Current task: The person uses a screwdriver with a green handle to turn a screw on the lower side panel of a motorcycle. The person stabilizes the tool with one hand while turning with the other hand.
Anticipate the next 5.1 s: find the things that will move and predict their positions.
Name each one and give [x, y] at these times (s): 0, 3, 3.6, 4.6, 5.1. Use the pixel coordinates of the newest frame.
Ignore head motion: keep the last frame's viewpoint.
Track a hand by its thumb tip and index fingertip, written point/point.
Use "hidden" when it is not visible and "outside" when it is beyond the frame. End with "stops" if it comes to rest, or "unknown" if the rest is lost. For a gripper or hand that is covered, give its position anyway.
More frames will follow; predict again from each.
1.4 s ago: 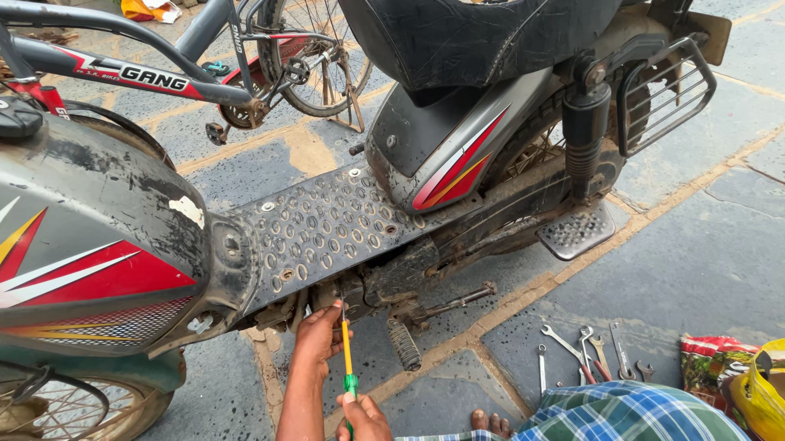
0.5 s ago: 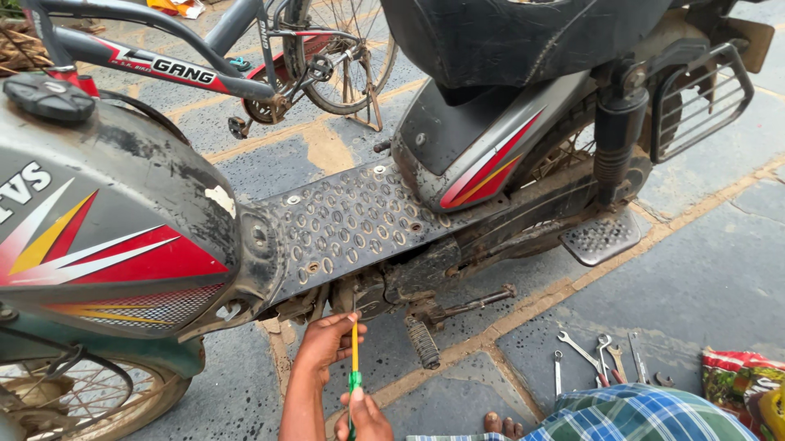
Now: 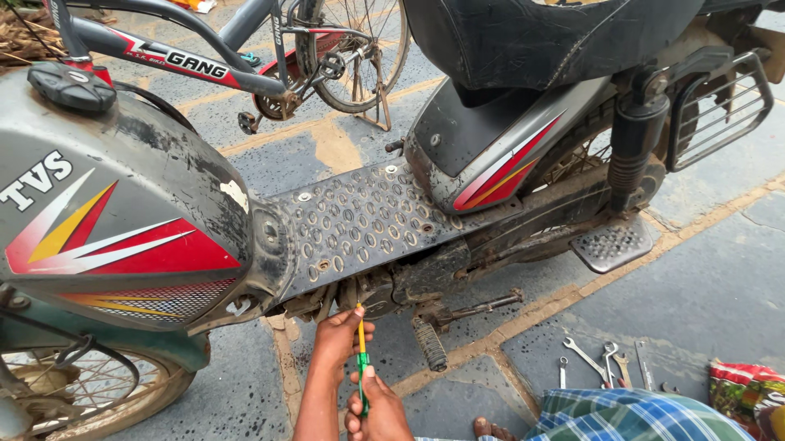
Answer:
green-handled screwdriver with yellow shaft: [362, 349] [359, 360] [360, 366] [369, 364] [366, 376]
left hand: [361, 309]/[367, 314] [357, 323]/[363, 320] [357, 324]/[364, 324] [365, 329]/[368, 327] [367, 341]/[374, 338]

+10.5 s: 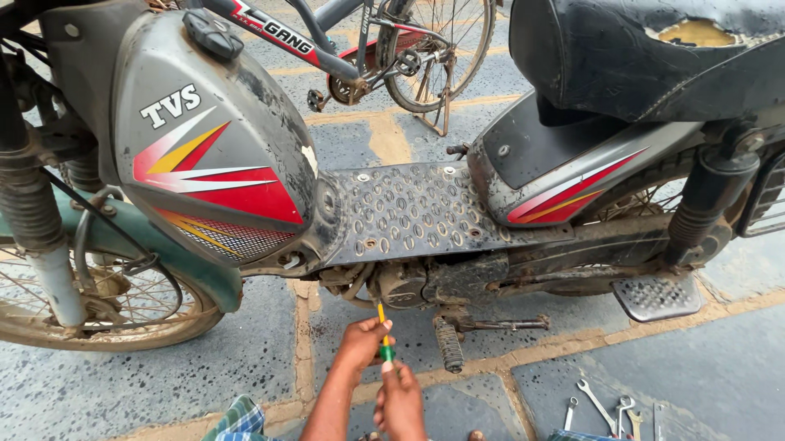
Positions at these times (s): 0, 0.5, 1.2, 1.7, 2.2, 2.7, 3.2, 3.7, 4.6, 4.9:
green-handled screwdriver with yellow shaft: [385, 339] [384, 338] [384, 353] [376, 365] [375, 364] stops
right hand: [387, 367]/[383, 364] [378, 372]/[377, 367] [388, 374]/[368, 379] [369, 390]/[362, 396] [378, 383]/[364, 392] [384, 378]/[369, 388] stops

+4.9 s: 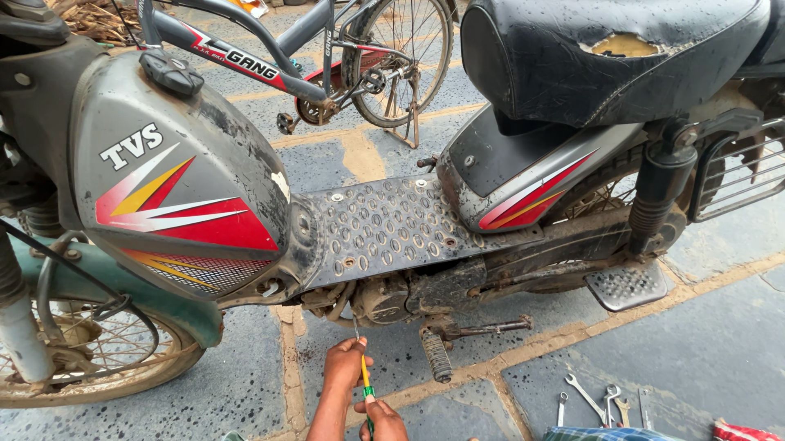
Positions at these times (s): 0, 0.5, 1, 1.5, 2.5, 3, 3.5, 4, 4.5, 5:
right hand: [370, 396]/[357, 409] [369, 395]/[356, 409] [368, 391]/[357, 403] [366, 390]/[357, 400] [364, 398]/[360, 404] [349, 408]/[350, 398] [347, 415]/[350, 398] [341, 420]/[345, 396] [343, 407]/[346, 389] [348, 403]/[348, 391]

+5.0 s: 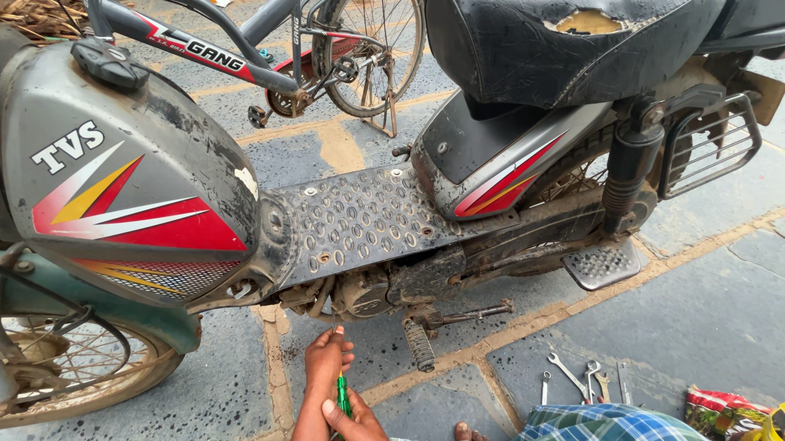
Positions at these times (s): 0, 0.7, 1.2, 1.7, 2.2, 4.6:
right hand: [331, 398]/[332, 386] [344, 392]/[342, 384] [337, 408]/[343, 385] [322, 411]/[322, 390] [312, 412]/[310, 396] unknown

